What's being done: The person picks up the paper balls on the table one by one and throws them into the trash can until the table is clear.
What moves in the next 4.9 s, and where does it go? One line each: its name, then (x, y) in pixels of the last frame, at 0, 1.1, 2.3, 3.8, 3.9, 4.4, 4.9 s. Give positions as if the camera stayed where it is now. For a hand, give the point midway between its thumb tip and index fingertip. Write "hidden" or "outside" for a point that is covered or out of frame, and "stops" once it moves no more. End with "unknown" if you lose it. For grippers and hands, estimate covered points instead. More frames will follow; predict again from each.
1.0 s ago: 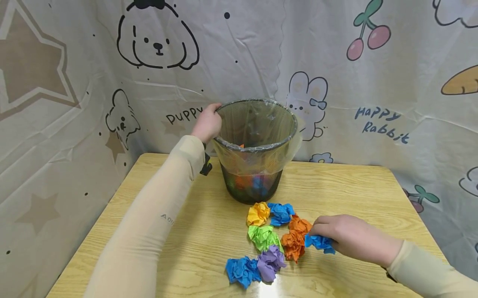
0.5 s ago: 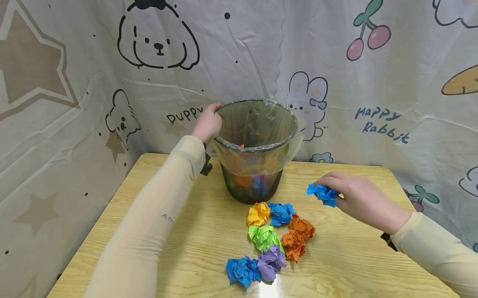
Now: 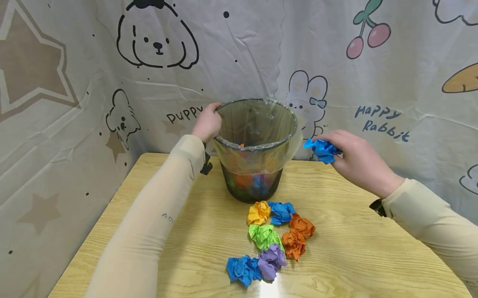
blue crumpled paper ball: (322, 150) (279, 111) (258, 156) stops
right hand: (315, 147) (276, 110) (259, 112) (289, 146) (291, 153) (296, 204) (298, 221)

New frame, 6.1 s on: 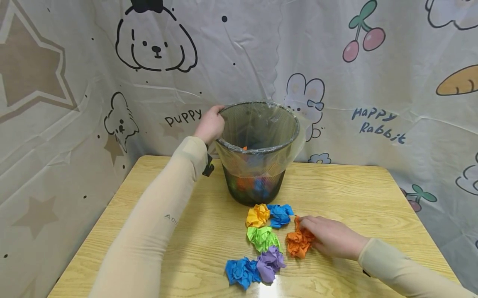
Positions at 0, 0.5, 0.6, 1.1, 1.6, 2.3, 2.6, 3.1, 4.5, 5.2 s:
orange crumpled paper ball: (305, 227) (309, 227) (311, 226) (314, 212) (320, 184) (323, 134) (310, 119) (290, 111) hidden hidden
right hand: (297, 233) (297, 228) (298, 225) (301, 214) (308, 190) (309, 141) (296, 127) (277, 117) (253, 119) (265, 123)

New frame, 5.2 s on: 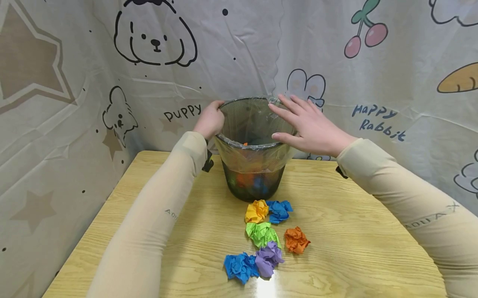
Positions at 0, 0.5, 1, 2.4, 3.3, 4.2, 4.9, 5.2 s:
orange crumpled paper ball: (296, 240) (296, 240) (296, 240) (294, 245) (298, 246) (300, 244) (306, 217) (312, 200)
right hand: (265, 120) (271, 148) (276, 187) (280, 242) (286, 242) (288, 239) (293, 215) (298, 199)

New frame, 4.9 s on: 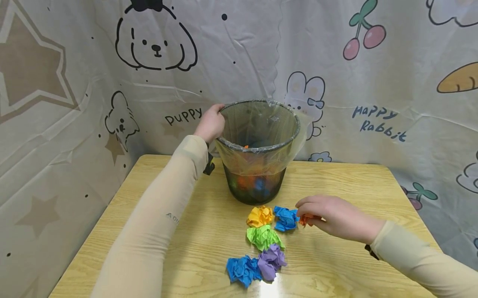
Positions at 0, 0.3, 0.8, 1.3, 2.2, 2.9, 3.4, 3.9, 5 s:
orange crumpled paper ball: (308, 219) (313, 201) (318, 171) (313, 139) (285, 107) (274, 111) (256, 145) stops
right hand: (295, 217) (299, 201) (303, 172) (297, 140) (272, 108) (262, 111) (258, 111) (271, 116) (284, 187)

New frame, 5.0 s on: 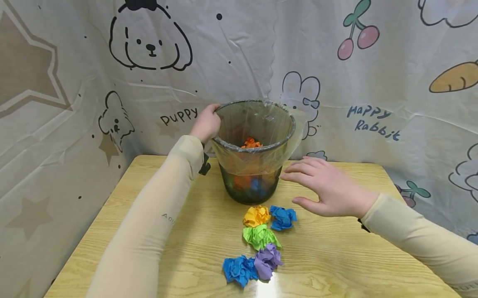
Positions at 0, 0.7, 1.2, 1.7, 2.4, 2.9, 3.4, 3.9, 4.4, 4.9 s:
blue crumpled paper ball: (282, 218) (282, 218) (281, 219) (283, 220) (286, 219) (286, 220) (288, 212) (296, 195) (308, 174) (317, 144)
right hand: (280, 187) (270, 209) (268, 214) (269, 217) (273, 219) (274, 220) (277, 212) (286, 197) (297, 177) (304, 147)

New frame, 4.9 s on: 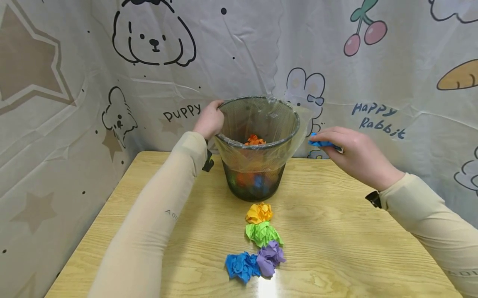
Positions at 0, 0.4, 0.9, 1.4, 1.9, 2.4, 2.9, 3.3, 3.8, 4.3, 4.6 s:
blue crumpled paper ball: (322, 142) (315, 130) (289, 115) (274, 112) (265, 114) (268, 144) hidden hidden hidden hidden hidden
right hand: (309, 145) (301, 131) (275, 117) (261, 111) (253, 110) (250, 110) (252, 118) unknown

